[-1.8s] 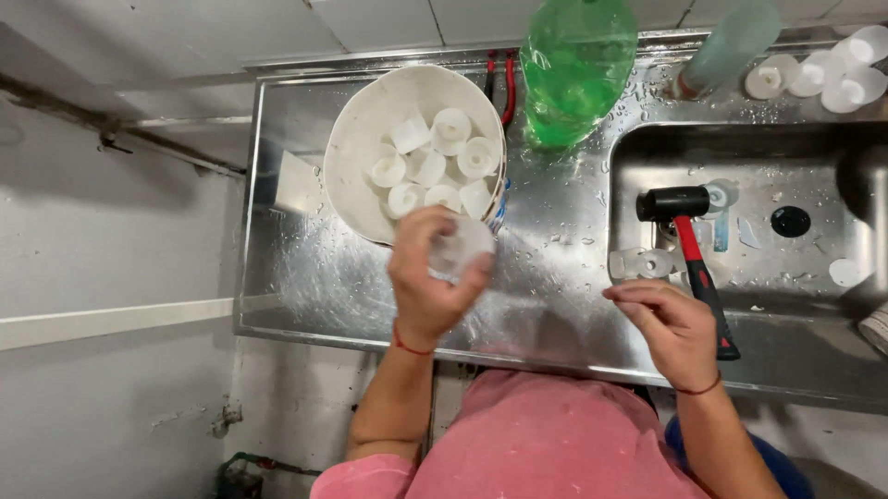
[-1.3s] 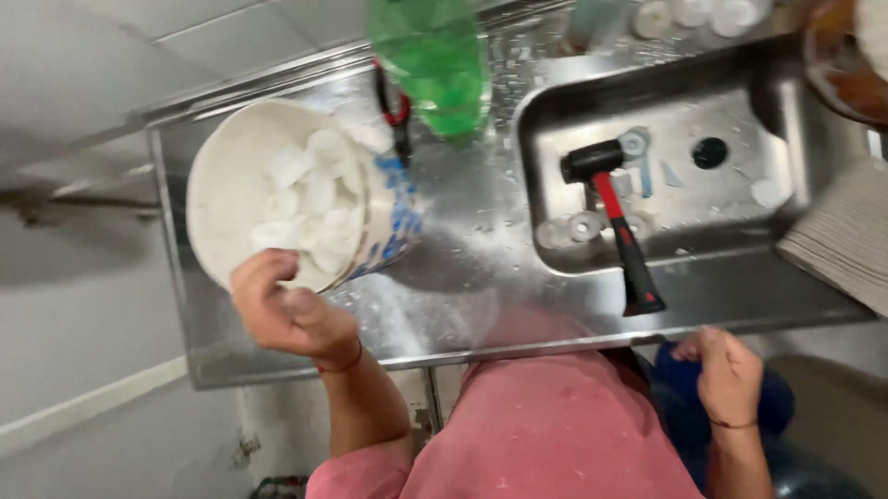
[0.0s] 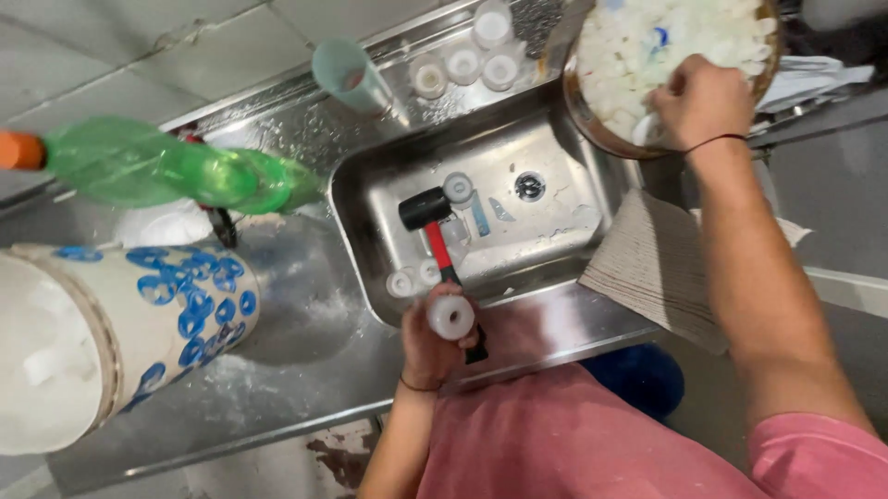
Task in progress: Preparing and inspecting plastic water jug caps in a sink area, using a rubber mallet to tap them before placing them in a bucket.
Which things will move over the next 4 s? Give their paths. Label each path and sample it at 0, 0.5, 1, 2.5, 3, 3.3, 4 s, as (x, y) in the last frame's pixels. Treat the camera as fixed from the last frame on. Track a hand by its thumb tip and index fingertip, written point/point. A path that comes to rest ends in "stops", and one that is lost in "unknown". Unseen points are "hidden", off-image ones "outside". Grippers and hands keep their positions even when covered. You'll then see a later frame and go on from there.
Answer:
translucent white jug cap: (450, 316) (407, 321) (326, 377) hidden hidden hidden hidden
translucent white jug cap: (429, 273) (429, 273) (429, 273) (423, 270) (430, 300) (432, 305) (353, 359)
left hand: (423, 301)/(455, 293) (404, 302)/(418, 287) (333, 359)/(346, 333) (429, 287)/(421, 264) (450, 314)/(417, 289) (459, 316)/(422, 295) (348, 334)/(376, 347)
right hand: (657, 96)/(678, 89) (419, 351)/(404, 339) (311, 399)/(304, 367) (615, 271)/(610, 260) (679, 93)/(691, 80) (713, 189)/(722, 165) (349, 379)/(345, 332)

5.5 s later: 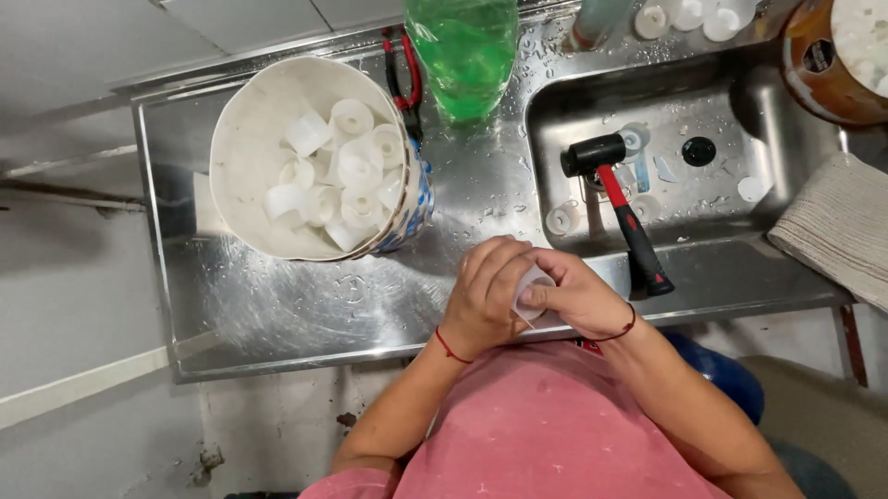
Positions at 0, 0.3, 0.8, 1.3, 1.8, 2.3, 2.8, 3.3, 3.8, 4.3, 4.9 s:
translucent white jug cap: (533, 291) (526, 293) (502, 310) (505, 302) (459, 277) hidden hidden hidden hidden hidden hidden
translucent white jug cap: (644, 209) (644, 209) (644, 209) (644, 209) (644, 209) (644, 209) (669, 213) (702, 218) (671, 221) (601, 254) (498, 285)
left hand: (543, 296)/(530, 255) (545, 311)/(524, 262) (528, 331)/(497, 281) (487, 270)/(527, 288) (492, 286)/(449, 250) (593, 220)/(584, 199) (637, 225)/(632, 230) (691, 238)/(685, 235) (650, 205)/(678, 230) (592, 241)/(603, 265) (482, 266)/(509, 287)
right hand: (517, 295)/(509, 274) (511, 294)/(507, 276) (530, 310)/(501, 289) (509, 309)/(487, 279) (518, 287)/(515, 249) (685, 308)/(675, 291) outside outside (886, 156)/outside (616, 276)/(631, 215) (490, 288)/(486, 270)

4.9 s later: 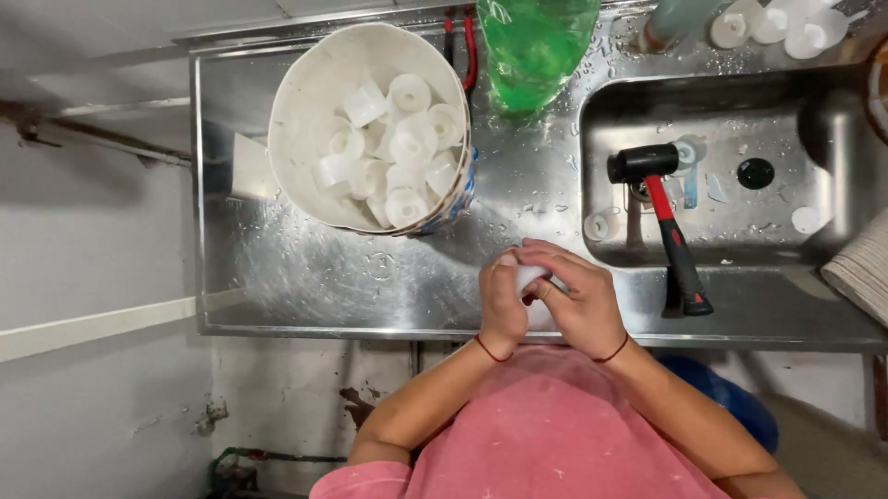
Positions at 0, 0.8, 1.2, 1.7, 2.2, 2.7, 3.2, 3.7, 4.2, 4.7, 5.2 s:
translucent white jug cap: (599, 225) (599, 225) (620, 226) (654, 229) (684, 239) (668, 260) (571, 292) (395, 226) (433, 95) hidden hidden
translucent white jug cap: hidden hidden (665, 194) (665, 194) (665, 194) (665, 194) (665, 194) hidden hidden hidden (728, 241)
small white plastic plug: hidden hidden hidden outside outside (687, 276) hidden hidden hidden hidden hidden
left hand: (515, 257)/(539, 281) (585, 226)/(573, 212) (583, 242)/(577, 247) (643, 246)/(634, 243) (669, 226)/(681, 234) (650, 239)/(660, 259) (562, 264)/(581, 291) (409, 233)/(383, 233) (587, 199)/(573, 191) (663, 199)/(664, 193) (735, 254)/(713, 231)
right hand: (522, 280)/(520, 261) (724, 328)/(722, 314) (851, 336)/(849, 320) outside outside (688, 278)/(694, 271) (574, 292)/(568, 271) (590, 301)/(583, 281) (688, 342)/(682, 324) (835, 345)/(824, 330) outside

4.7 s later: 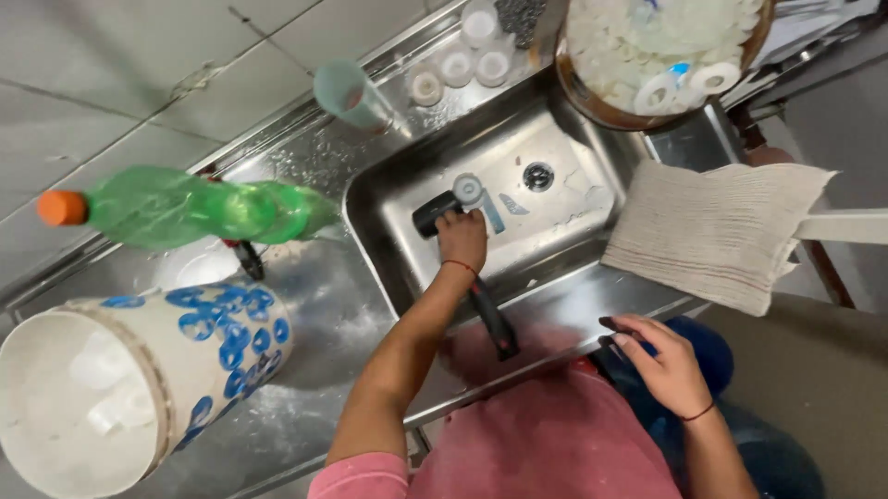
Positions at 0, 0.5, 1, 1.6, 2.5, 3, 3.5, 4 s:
translucent white jug cap: hidden (495, 283) (482, 309) (417, 346) (93, 485) hidden hidden hidden
left hand: (472, 230)/(473, 224) (505, 292)/(490, 270) (485, 312)/(477, 294) (421, 321)/(440, 330) (153, 461)/(82, 474) (302, 427)/(299, 406) (440, 400)/(420, 367) (413, 413)/(399, 385)
right hand: (622, 338)/(612, 324) (770, 13)/outside outside (426, 367)/(427, 358) (343, 416)/(327, 402) (495, 373)/(488, 362) (491, 285)/(481, 266) (156, 233)/(115, 176)

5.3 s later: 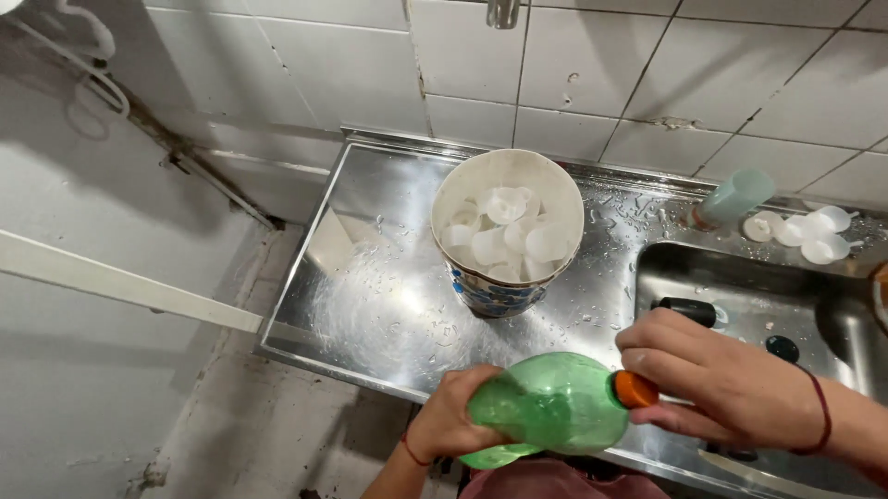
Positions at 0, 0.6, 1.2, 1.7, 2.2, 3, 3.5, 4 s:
green plastic bottle: (541, 406) (476, 417) (373, 364) (397, 334) (384, 326) (463, 354) (550, 375) (618, 384)
orange bottle cap: (635, 388) (561, 359) (773, 408) (822, 436) (839, 424) (742, 329) (700, 302) (786, 358)
left hand: (521, 437)/(513, 379) (468, 443)/(452, 392) (409, 350)/(370, 320) (460, 306)/(412, 280) (439, 286)/(396, 279) (494, 360)/(446, 343) (557, 398)/(522, 348) (603, 411)/(597, 359)
right hand: (649, 403)/(631, 381) (561, 362)/(556, 347) (755, 410)/(750, 395) (797, 435)/(796, 417) (812, 430)/(811, 410) (733, 330)/(704, 310) (683, 312)/(660, 294) (759, 373)/(754, 364)

